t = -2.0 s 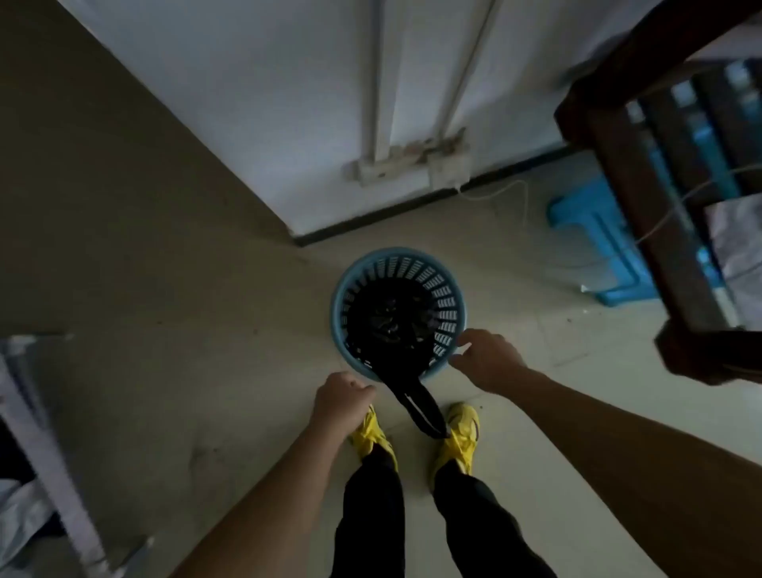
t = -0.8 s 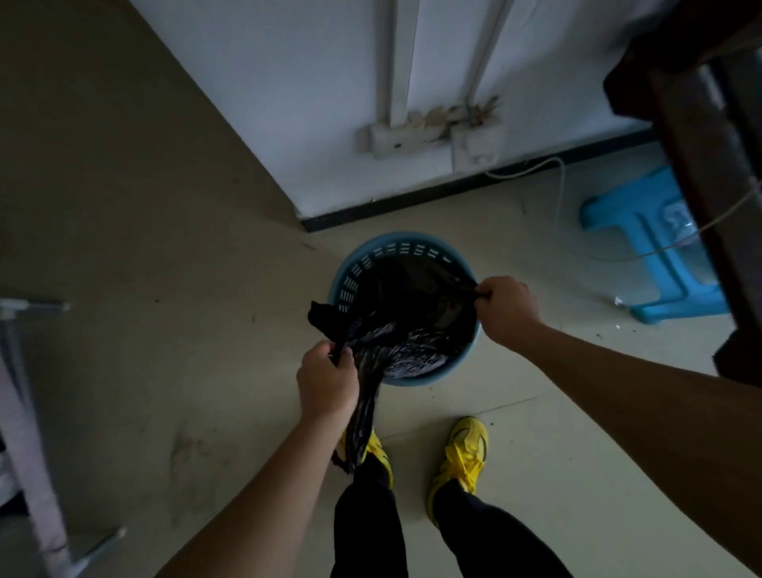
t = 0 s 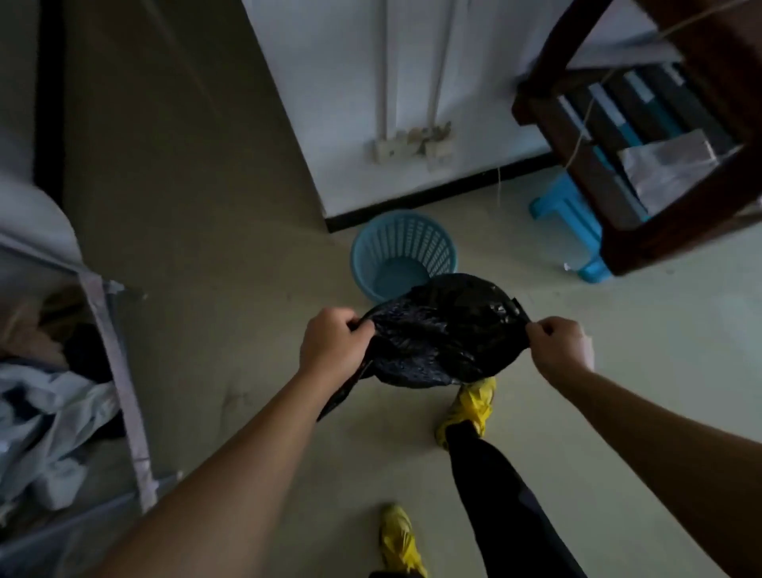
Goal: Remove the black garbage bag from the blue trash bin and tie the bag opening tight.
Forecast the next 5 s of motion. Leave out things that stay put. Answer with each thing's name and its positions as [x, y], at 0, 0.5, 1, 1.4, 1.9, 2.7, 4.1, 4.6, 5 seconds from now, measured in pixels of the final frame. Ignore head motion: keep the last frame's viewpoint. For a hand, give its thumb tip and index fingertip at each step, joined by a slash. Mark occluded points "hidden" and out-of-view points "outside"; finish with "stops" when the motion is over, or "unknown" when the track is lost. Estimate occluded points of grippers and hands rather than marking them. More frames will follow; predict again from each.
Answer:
black garbage bag: [441, 334] [484, 484] [479, 446] [482, 426] [479, 430] [468, 420] [483, 417] [504, 438] [503, 440]
left hand: [369, 322]/[350, 340] [439, 443]/[421, 457] [485, 404]/[476, 406] [494, 373]/[491, 374] [459, 365]/[464, 366] [447, 356]/[441, 347] [483, 360]/[484, 369] [511, 390]/[515, 404] [509, 378]/[513, 383]
right hand: [532, 328]/[527, 339] [561, 435]/[551, 436] [528, 413]/[523, 400] [518, 392]/[520, 379] [499, 439]/[490, 423] [480, 428]/[486, 431] [507, 397]/[505, 395] [543, 386]/[533, 385] [531, 393]/[525, 389]

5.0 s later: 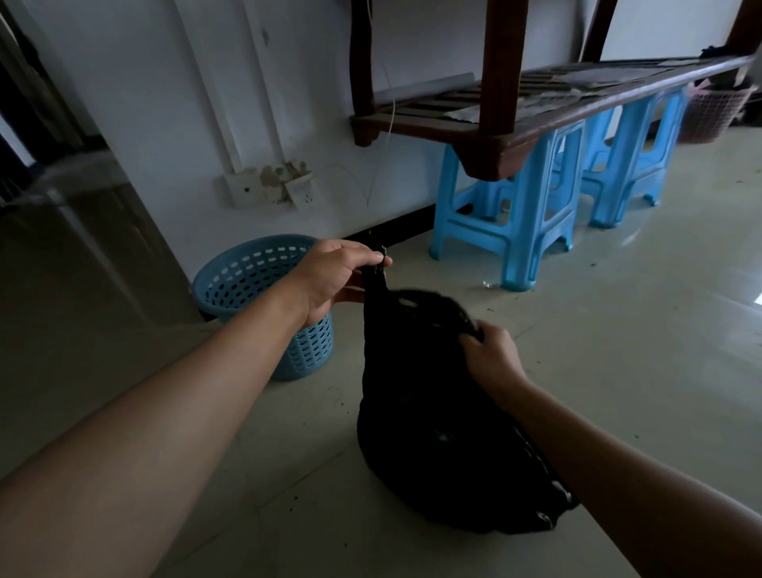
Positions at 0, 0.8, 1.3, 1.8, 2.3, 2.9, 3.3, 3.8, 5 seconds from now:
black garbage bag: [443, 423] [415, 451] [419, 457] [435, 448] [438, 441] [454, 434] [452, 433] [437, 462] [452, 426]
left hand: [382, 257]/[393, 266] [421, 252]/[425, 255] [371, 337]/[361, 347] [371, 445]/[423, 374] [352, 420]/[403, 400] [353, 453]/[403, 361] [435, 357]/[427, 360] [408, 311]/[401, 307] [417, 407]/[418, 340]
right hand: [463, 339]/[454, 339] [405, 378]/[380, 357] [443, 366]/[434, 371] [493, 347]/[476, 342] [498, 345]/[484, 336] [529, 357]/[524, 342] [506, 339]/[499, 334] [418, 400]/[394, 396] [434, 309]/[426, 335]

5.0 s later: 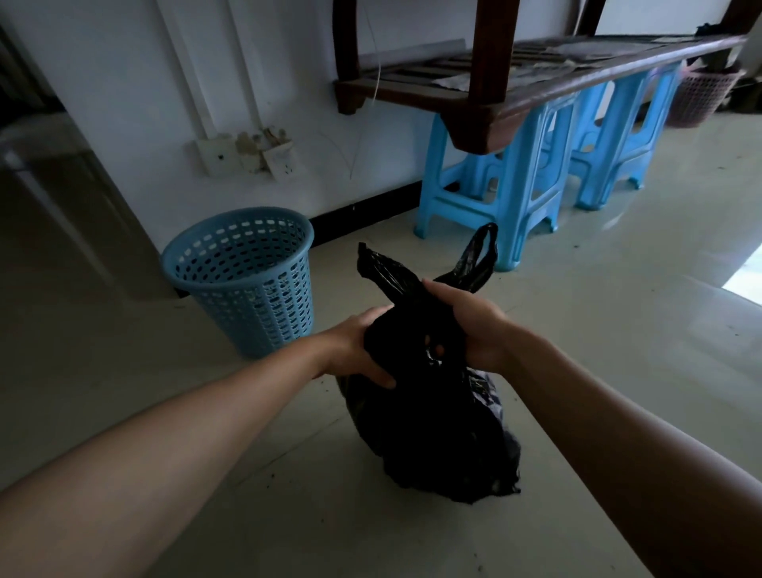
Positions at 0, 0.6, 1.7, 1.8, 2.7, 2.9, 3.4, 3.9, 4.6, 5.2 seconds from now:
black garbage bag: [431, 405] [386, 395] [386, 428] [386, 430] [395, 410] [399, 396] [397, 437] [393, 445] [416, 461] [389, 448]
left hand: [396, 386]/[399, 319] [410, 304]/[417, 315] [384, 303]/[398, 342] [385, 315]/[383, 330] [338, 297]/[339, 298] [328, 311]/[317, 313] [351, 408]/[340, 413] [359, 391]/[361, 391] [375, 304]/[382, 294] [360, 336]/[363, 345]
right hand: [416, 286]/[407, 314] [460, 266]/[450, 274] [434, 307]/[445, 308] [426, 315]/[434, 313] [482, 289]/[471, 306] [502, 310]/[508, 327] [468, 275]/[458, 293] [419, 357]/[412, 366] [374, 402]/[398, 398] [410, 369]/[411, 385]

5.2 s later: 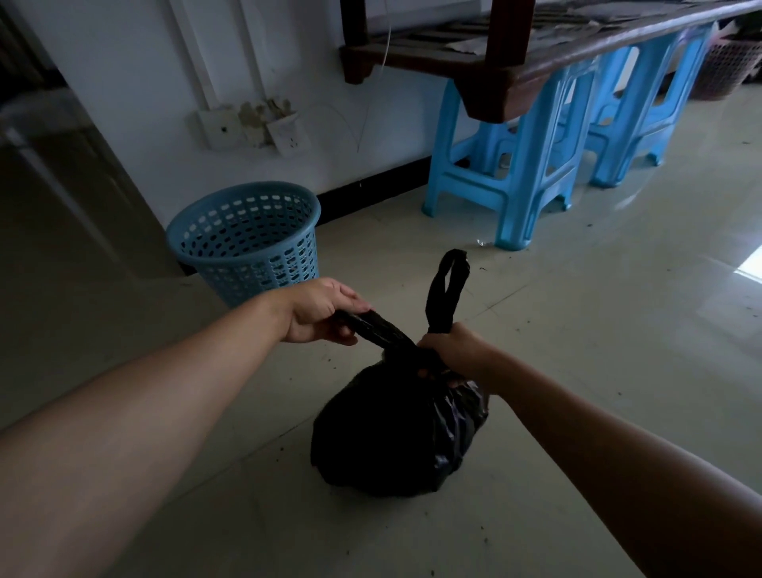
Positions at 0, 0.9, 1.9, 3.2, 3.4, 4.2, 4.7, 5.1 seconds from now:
black garbage bag: [399, 423] [371, 399] [401, 449] [419, 464] [414, 468] [408, 437] [401, 432] [420, 444]
left hand: [369, 312]/[372, 320] [390, 351]/[390, 354] [409, 369]/[418, 372] [462, 411]/[456, 400] [459, 420]/[444, 401] [404, 354]/[397, 356] [411, 363]/[417, 365] [412, 371]/[402, 372]
right hand: [420, 345]/[421, 361] [427, 343]/[431, 329] [463, 328]/[465, 340] [467, 325]/[463, 337] [466, 326]/[462, 340] [469, 320]/[465, 333] [475, 318]/[470, 329] [482, 310]/[478, 324]

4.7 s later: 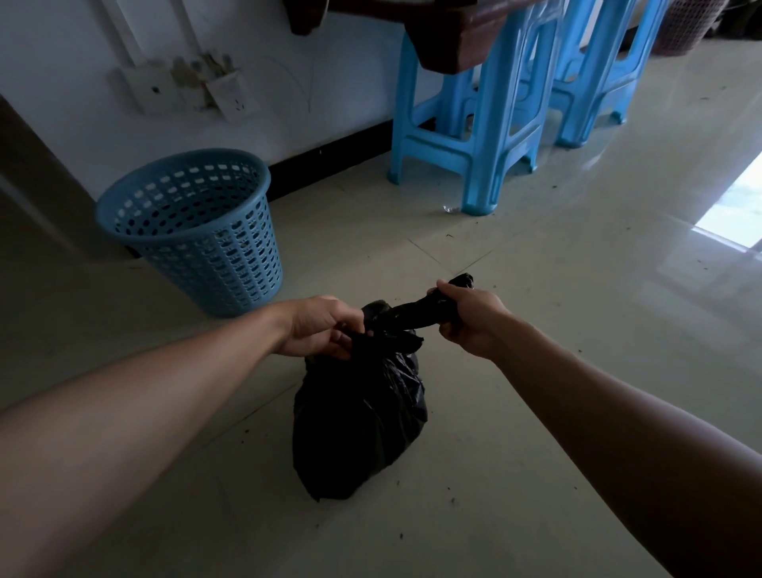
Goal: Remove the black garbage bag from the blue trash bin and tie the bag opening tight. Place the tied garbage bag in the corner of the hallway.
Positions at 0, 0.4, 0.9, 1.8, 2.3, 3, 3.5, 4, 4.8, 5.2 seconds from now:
black garbage bag: [360, 405] [379, 416] [373, 386] [436, 224] hidden hidden hidden hidden hidden hidden
left hand: [367, 335]/[372, 337] [368, 343]/[358, 345] [322, 325]/[322, 321] [210, 423]/[217, 438] unknown
right hand: [433, 285]/[428, 296] [439, 277]/[435, 291] [445, 270]/[445, 281] [580, 226]/[636, 250] unknown

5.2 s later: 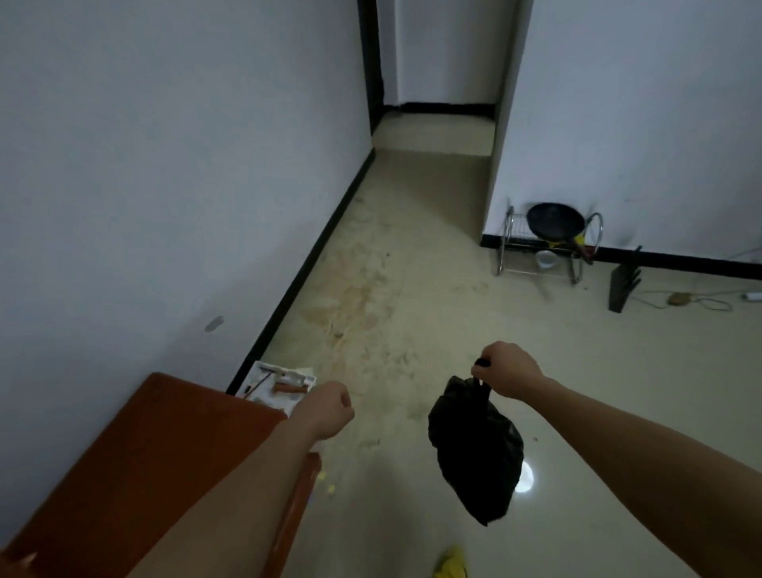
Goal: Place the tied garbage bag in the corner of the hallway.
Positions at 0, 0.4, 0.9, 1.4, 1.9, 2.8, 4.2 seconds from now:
black garbage bag: [476, 448] [439, 280] [429, 169] [440, 127] [422, 89] [404, 81] [381, 98]
left hand: [350, 408]/[344, 410] [359, 259]/[356, 260] [383, 157]/[380, 158] [395, 117]/[393, 119] [389, 87]/[386, 92] [388, 85]/[387, 88] [388, 103]/[387, 106]
right hand: [476, 371]/[487, 378] [454, 238]/[464, 244] [444, 146]/[452, 150] [440, 107]/[447, 108] [430, 81]/[435, 74] [405, 79]/[406, 71] [386, 97]/[387, 101]

